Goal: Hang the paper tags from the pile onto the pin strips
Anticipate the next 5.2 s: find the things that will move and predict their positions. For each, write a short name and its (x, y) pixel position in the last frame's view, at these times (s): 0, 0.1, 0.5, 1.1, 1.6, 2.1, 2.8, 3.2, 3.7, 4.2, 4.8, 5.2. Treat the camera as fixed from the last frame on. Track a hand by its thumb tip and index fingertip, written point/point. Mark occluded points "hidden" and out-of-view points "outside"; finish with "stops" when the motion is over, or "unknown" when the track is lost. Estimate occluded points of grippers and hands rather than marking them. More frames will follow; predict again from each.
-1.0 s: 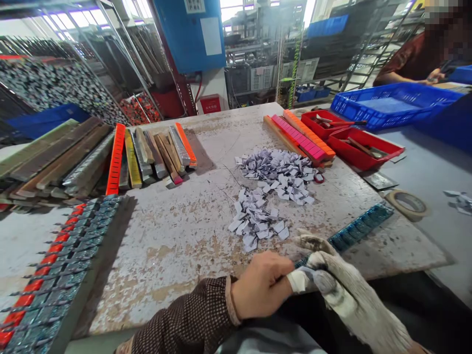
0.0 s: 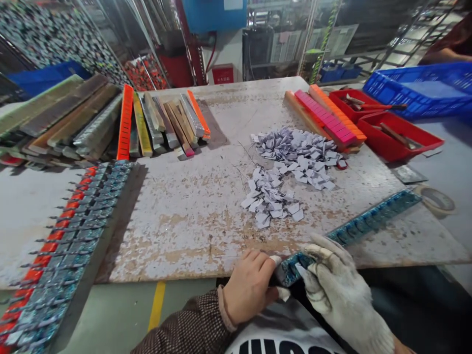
teal glittery pin strip: (347, 234) (347, 231) (341, 231) (354, 229) (357, 234) (357, 234) (349, 233) (350, 231) (359, 234) (359, 234) (353, 231) (351, 228)
small white paper tag: hidden hidden hidden (259, 223) (307, 267) (333, 295) (312, 267) (313, 266) hidden hidden (312, 264) (313, 263)
small white paper tag: hidden hidden hidden hidden hidden hidden hidden (287, 236) (330, 277) (345, 281) (324, 255) (322, 255)
left hand: (283, 292)/(278, 265) (290, 293)/(283, 264) (286, 281)/(276, 257) (256, 224)/(261, 222) (305, 269)/(286, 279) (345, 310)/(302, 309) (252, 227)/(253, 224) (273, 243)/(274, 242) (329, 280)/(306, 285) (350, 289)/(308, 289) (274, 219)/(275, 217) (272, 220)/(273, 219)
right hand: (310, 268)/(309, 272) (305, 266)/(302, 267) (302, 268)/(303, 270) (312, 240)/(312, 237) (319, 260)/(323, 275) unknown

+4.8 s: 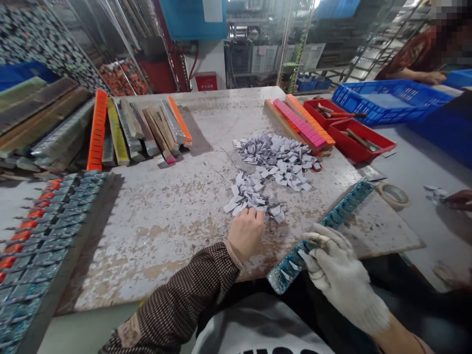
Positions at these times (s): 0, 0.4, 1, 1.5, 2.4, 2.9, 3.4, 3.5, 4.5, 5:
small white paper tag: hidden (260, 223) (287, 252) (287, 253) (341, 310) (322, 250) (308, 249) (308, 252) hidden hidden
small white paper tag: hidden hidden hidden hidden hidden hidden hidden (285, 229) (339, 291) (331, 270)
left hand: (258, 223)/(259, 221) (256, 225)/(257, 224) (275, 260)/(279, 259) (275, 262)/(278, 260) (352, 329)/(306, 319) (295, 246)/(288, 244) (276, 232)/(279, 226) (274, 233)/(279, 226) (360, 312)/(313, 306) (343, 282)/(311, 287)
right hand: (308, 253)/(311, 260) (306, 251)/(303, 255) (311, 252)/(311, 264) (304, 253)/(297, 255) unknown

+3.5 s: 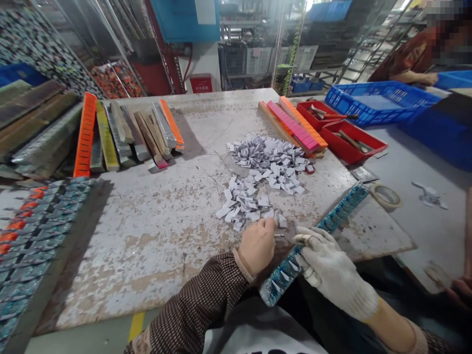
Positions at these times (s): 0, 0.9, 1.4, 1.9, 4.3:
small white paper tag: (277, 286) hidden hidden (275, 289) (279, 299)
small white paper tag: (285, 276) hidden hidden (284, 278) (289, 287)
small white paper tag: (294, 265) hidden hidden (293, 266) (297, 276)
small white paper tag: (301, 259) hidden hidden (302, 257) (306, 266)
small white paper tag: (279, 235) (330, 304) (322, 280) (316, 246) (315, 257)
left hand: (267, 239)/(273, 232) (348, 330)/(302, 322) (333, 294)/(302, 299) (268, 214)/(267, 211) (222, 213)/(227, 203)
right hand: (302, 254)/(301, 257) (331, 285)/(321, 281) (327, 277)/(315, 279) (332, 248)/(325, 245) (324, 210)/(315, 217)

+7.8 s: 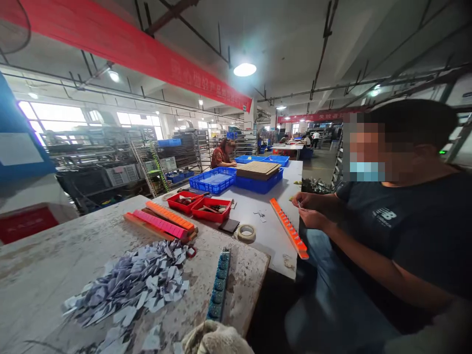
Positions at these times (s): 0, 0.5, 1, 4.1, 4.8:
teal glittery pin strip: (218, 300) (218, 300) (218, 300) outside outside

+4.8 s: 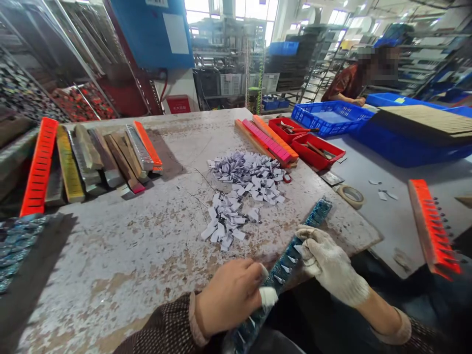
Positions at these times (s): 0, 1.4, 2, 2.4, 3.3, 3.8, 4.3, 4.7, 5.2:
teal glittery pin strip: (279, 275) hidden (441, 253) (285, 293) (298, 293) (298, 293) (298, 293) (287, 275) (283, 271)
small white paper tag: hidden hidden hidden (271, 225) (297, 243) (333, 319) (322, 289) (305, 238) (302, 242)
left hand: (268, 289)/(260, 283) (244, 222)/(255, 214) unknown

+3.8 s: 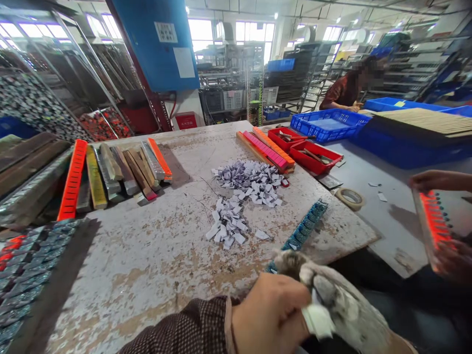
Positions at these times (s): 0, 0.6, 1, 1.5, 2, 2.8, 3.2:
teal glittery pin strip: (274, 265) (274, 265) (278, 262) (276, 261) (271, 257) stops
small white paper tag: (316, 298) (308, 274) (301, 237) (299, 241) hidden hidden hidden
small white paper tag: (262, 235) (262, 235) (261, 235) (269, 232) (291, 229) (299, 265) (300, 247)
left hand: (333, 314)/(289, 313) (305, 278)/(287, 289) (258, 236)/(263, 230) (260, 238)/(264, 237) (279, 242)/(277, 235) (304, 274)/(274, 280) (290, 275)/(278, 273)

